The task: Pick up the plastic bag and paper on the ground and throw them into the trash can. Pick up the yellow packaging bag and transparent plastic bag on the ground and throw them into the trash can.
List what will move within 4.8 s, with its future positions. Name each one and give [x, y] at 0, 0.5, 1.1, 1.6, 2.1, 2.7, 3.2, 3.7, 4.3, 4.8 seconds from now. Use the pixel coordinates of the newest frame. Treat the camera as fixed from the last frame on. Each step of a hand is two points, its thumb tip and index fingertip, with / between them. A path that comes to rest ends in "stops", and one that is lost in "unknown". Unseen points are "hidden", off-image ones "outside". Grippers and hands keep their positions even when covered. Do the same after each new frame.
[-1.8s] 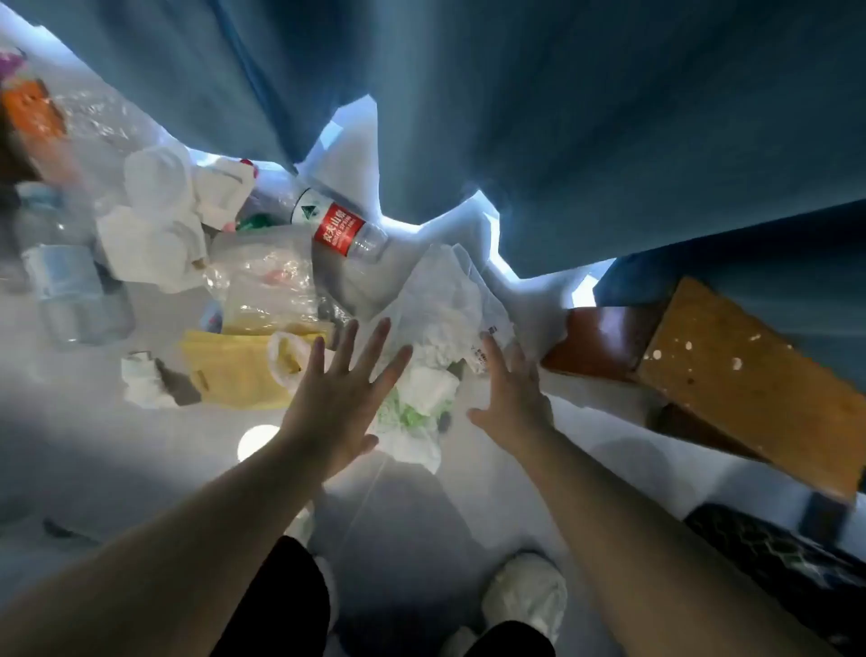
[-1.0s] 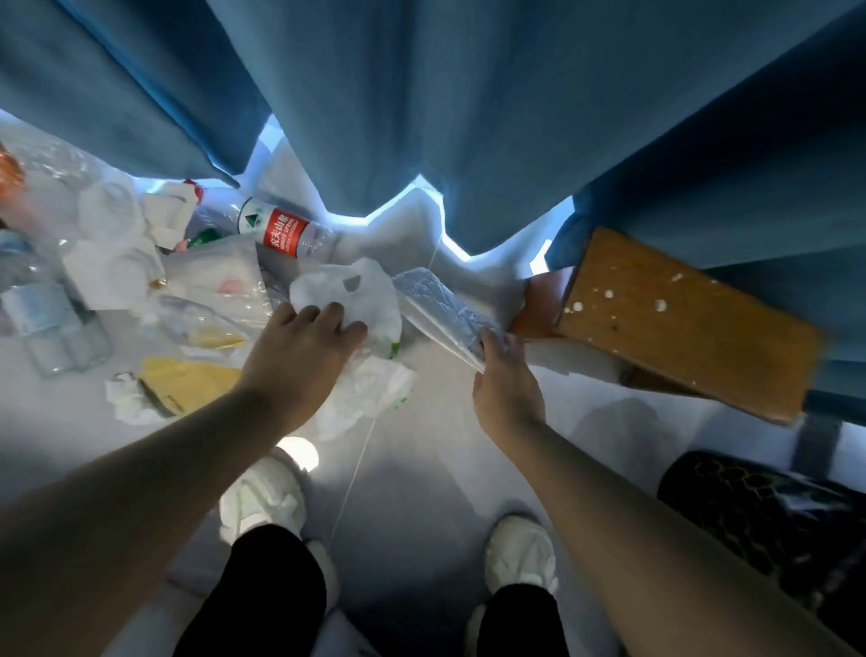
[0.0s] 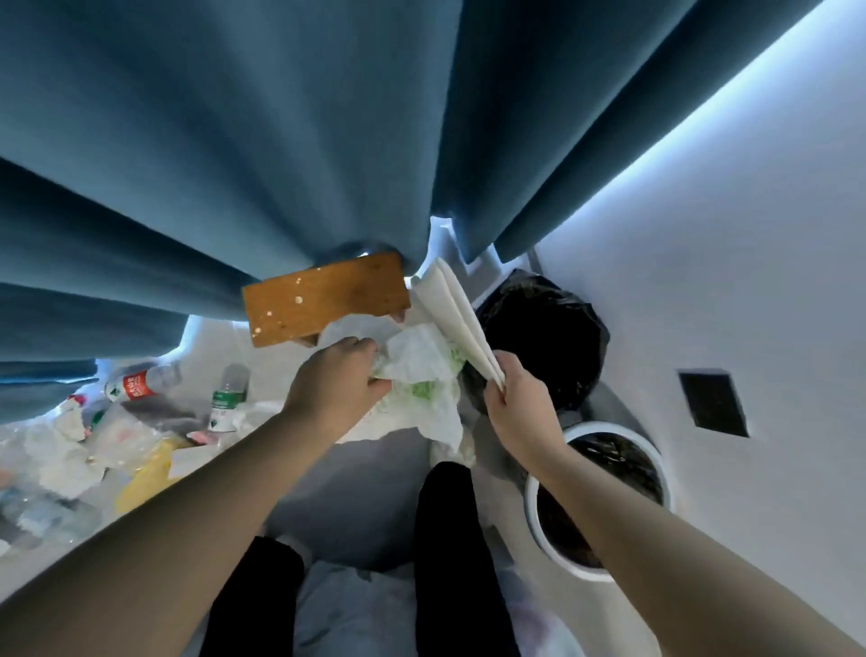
white plastic bag with green print: [406, 383] [521, 366] [512, 372] [536, 345] [536, 345] [536, 345] [536, 345] hidden hidden hidden
white paper mailer: [457, 318] [614, 313] [580, 321] [522, 332] [504, 340] [509, 353] stops
yellow packaging bag: [146, 477] [146, 477] [146, 477] [146, 477] [146, 477] [146, 477] [146, 477] [146, 477] [146, 477] [167, 480]
left hand: [390, 373]/[372, 358] [536, 325]/[517, 334] [536, 333]/[518, 338] [485, 349]/[491, 335] [484, 344]/[490, 317] [471, 356]/[469, 317] [331, 387]/[310, 341] [142, 512]/[108, 485] [132, 507]/[95, 487] [152, 491]/[136, 484]
right hand: [492, 381]/[483, 355] [615, 376]/[607, 365] [572, 366]/[579, 338] [522, 366]/[545, 339] [493, 381]/[505, 346] [503, 369]/[519, 337] [357, 374]/[359, 317] [203, 473]/[173, 425] [181, 476]/[152, 444] [183, 453]/[177, 437]

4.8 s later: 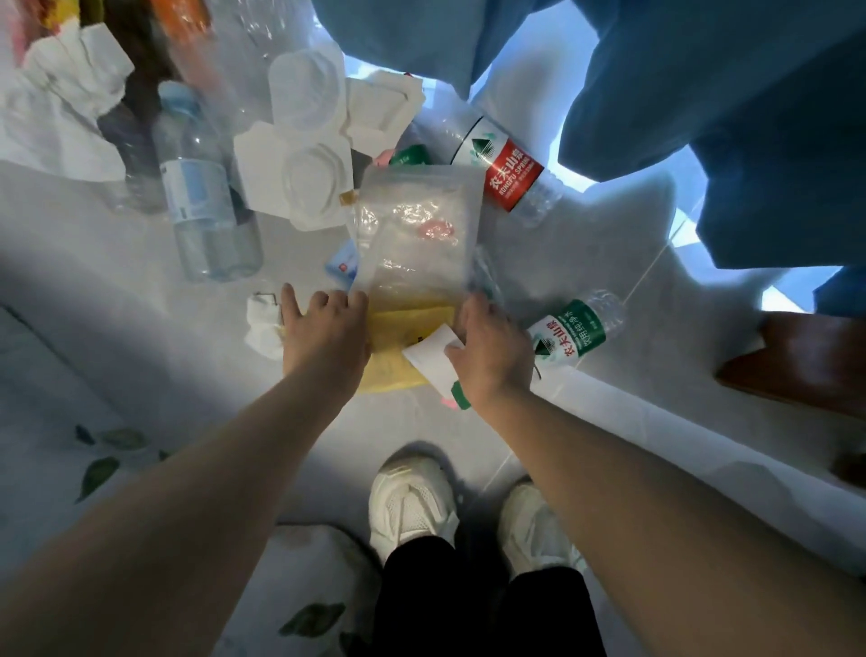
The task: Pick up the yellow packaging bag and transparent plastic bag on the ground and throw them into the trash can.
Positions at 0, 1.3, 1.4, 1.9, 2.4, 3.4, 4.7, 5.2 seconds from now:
yellow packaging bag: [395, 345] [361, 349] [355, 355] [294, 361] [633, 529] outside outside outside
square transparent plastic bag: [413, 271] [401, 297] [407, 299] [445, 267] hidden outside outside outside
left hand: [366, 338]/[354, 303] [307, 350]/[300, 348] [301, 359]/[293, 360] [233, 381]/[192, 407] unknown
right hand: [452, 337]/[469, 306] [453, 345]/[463, 340] [460, 348]/[462, 335] [518, 338]/[537, 355] unknown

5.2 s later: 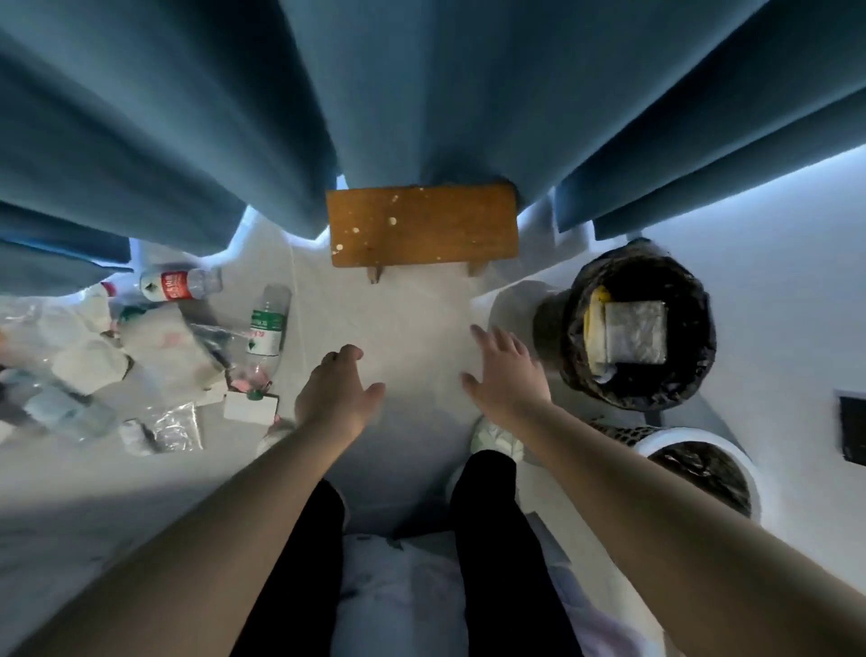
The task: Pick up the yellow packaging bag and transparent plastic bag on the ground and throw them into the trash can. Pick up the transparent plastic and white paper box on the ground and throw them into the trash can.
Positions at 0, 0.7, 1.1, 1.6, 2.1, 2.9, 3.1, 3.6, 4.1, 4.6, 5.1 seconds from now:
small shiny clear plastic wrapper: [177, 428] [177, 428] [177, 428] [176, 419] [167, 428] [100, 453] [42, 438] [87, 364] [539, 351] [625, 332] [644, 321]
white and pink paper box: [250, 406] [250, 406] [250, 406] [249, 407] [250, 418] [201, 406] [165, 383] [279, 363] [616, 394] [644, 343] [612, 327]
left hand: [379, 377]/[357, 348] [118, 483]/[76, 458] [188, 455]/[149, 441] [197, 432]/[156, 429] [166, 448]/[163, 443] [85, 477]/[89, 470] [15, 468]/[19, 455] [54, 419]/[39, 400] [523, 372]/[517, 350] [615, 344]/[613, 332] [635, 324]/[633, 313]
right hand: [460, 368]/[475, 317] [164, 450]/[154, 406] [233, 423]/[210, 391] [251, 403]/[231, 377] [240, 417]/[241, 393] [172, 411]/[185, 405] [123, 393]/[139, 389] [241, 376]/[237, 392] [636, 402]/[641, 415] [666, 340]/[688, 353] [642, 350]/[672, 318]

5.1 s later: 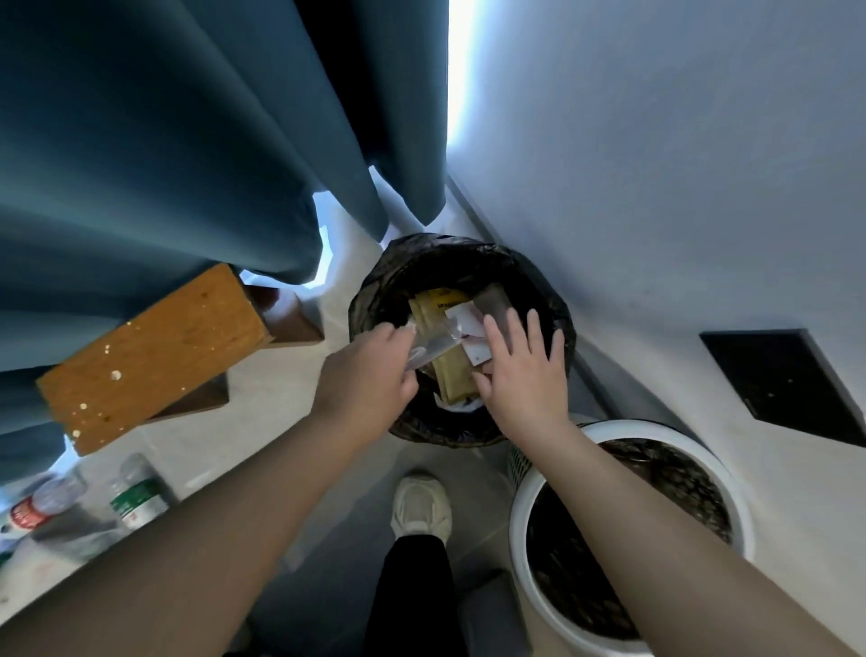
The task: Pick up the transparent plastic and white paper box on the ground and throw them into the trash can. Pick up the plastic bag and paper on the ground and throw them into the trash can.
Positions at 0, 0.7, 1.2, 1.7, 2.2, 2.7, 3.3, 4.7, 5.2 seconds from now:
small shiny clear plastic wrapper: [433, 345] [451, 390] [451, 390] hidden hidden hidden hidden hidden hidden
small crumpled white paper: outside outside outside outside outside outside outside [207, 561] [385, 405]
frosted plastic zip bag: hidden [62, 578] [62, 578] [62, 578] [62, 578] [69, 592] [21, 644] [322, 441] [466, 372]
left hand: [410, 364]/[406, 349] [369, 454]/[340, 363] outside outside outside outside outside [172, 551]/[186, 531] [376, 386]/[391, 372]
right hand: [475, 367]/[493, 309] [448, 432]/[464, 361] [41, 656]/[27, 549] outside [43, 650]/[47, 593] [70, 596]/[60, 578] [22, 636]/[10, 639] [397, 488]/[407, 515] [498, 370]/[505, 376]

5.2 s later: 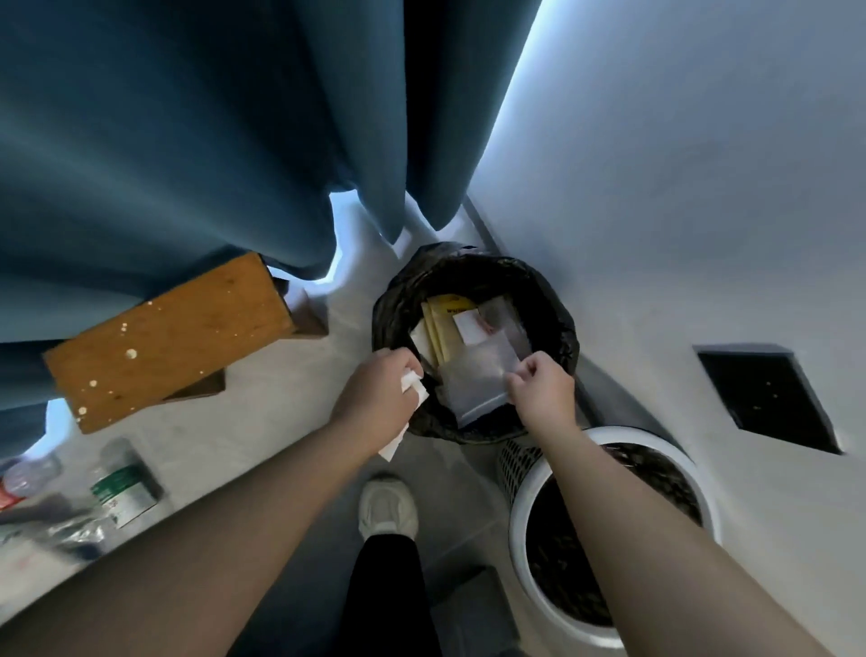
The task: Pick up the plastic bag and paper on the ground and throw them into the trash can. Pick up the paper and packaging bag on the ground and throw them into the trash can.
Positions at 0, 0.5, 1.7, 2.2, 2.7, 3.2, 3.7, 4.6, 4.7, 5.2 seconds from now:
small crumpled white paper: [409, 400] [456, 354] hidden hidden hidden hidden hidden hidden hidden hidden
frosted plastic zip bag: [479, 375] [489, 344] stops
translucent white paper sheet: [30, 572] [30, 572] [30, 572] [30, 572] [33, 566] outside outside outside [161, 582] [448, 372]
white pouch with red logo: [50, 587] [50, 587] [50, 587] [50, 587] [50, 587] [12, 591] outside [107, 577] [300, 520] [580, 409]
left hand: [406, 381]/[419, 369] [467, 372]/[457, 316] outside [8, 635]/outside [18, 618]/[9, 625] outside outside outside [51, 652]/[50, 632] [414, 365]/[433, 356]
right hand: [511, 375]/[518, 380] [533, 403]/[546, 352] outside [33, 597]/[25, 547] [51, 572]/[55, 541] [18, 587]/[25, 575] outside [176, 573]/[201, 563] [340, 525]/[363, 524] [594, 421]/[612, 421]

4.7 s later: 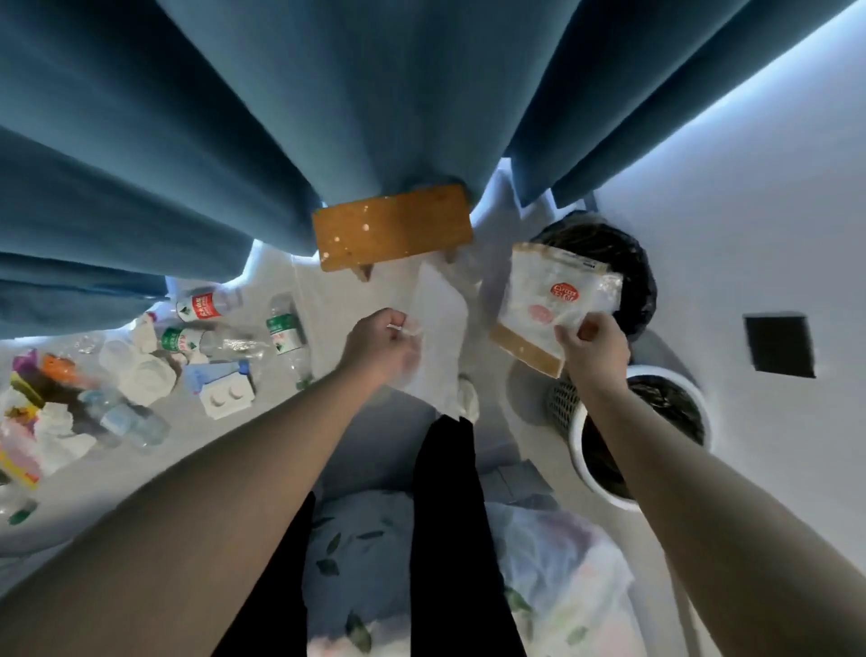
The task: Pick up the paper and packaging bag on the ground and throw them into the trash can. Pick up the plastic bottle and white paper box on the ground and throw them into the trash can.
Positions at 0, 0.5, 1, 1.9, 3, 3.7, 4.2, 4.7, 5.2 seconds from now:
translucent white paper sheet: [433, 339] [572, 297] [550, 283] [550, 283] hidden hidden hidden hidden hidden
white pouch with red logo: [552, 307] [663, 329] [614, 297] [582, 292] [546, 304] stops
white paper eyelash box: [226, 394] [226, 394] [226, 394] [226, 394] [226, 394] [226, 394] [244, 388] [181, 397] [100, 395]
thin clear plastic sleeve: [269, 353] [269, 353] [269, 353] [269, 353] [269, 353] [269, 353] [264, 354] [231, 350] [220, 329]
left hand: [419, 335]/[413, 329] [567, 278]/[578, 277] [544, 278]/[546, 255] [454, 312]/[452, 284] [179, 425]/[154, 389] [232, 410]/[204, 378] [239, 405]/[221, 380] [163, 398]/[156, 402] [81, 406]/[46, 421]
right hand: [561, 321]/[571, 324] [675, 338]/[685, 341] [628, 306]/[634, 307] [543, 306]/[557, 279] [240, 383]/[233, 342] [246, 368]/[238, 329] [252, 353]/[246, 330] [216, 353]/[216, 356] [199, 342]/[202, 345]

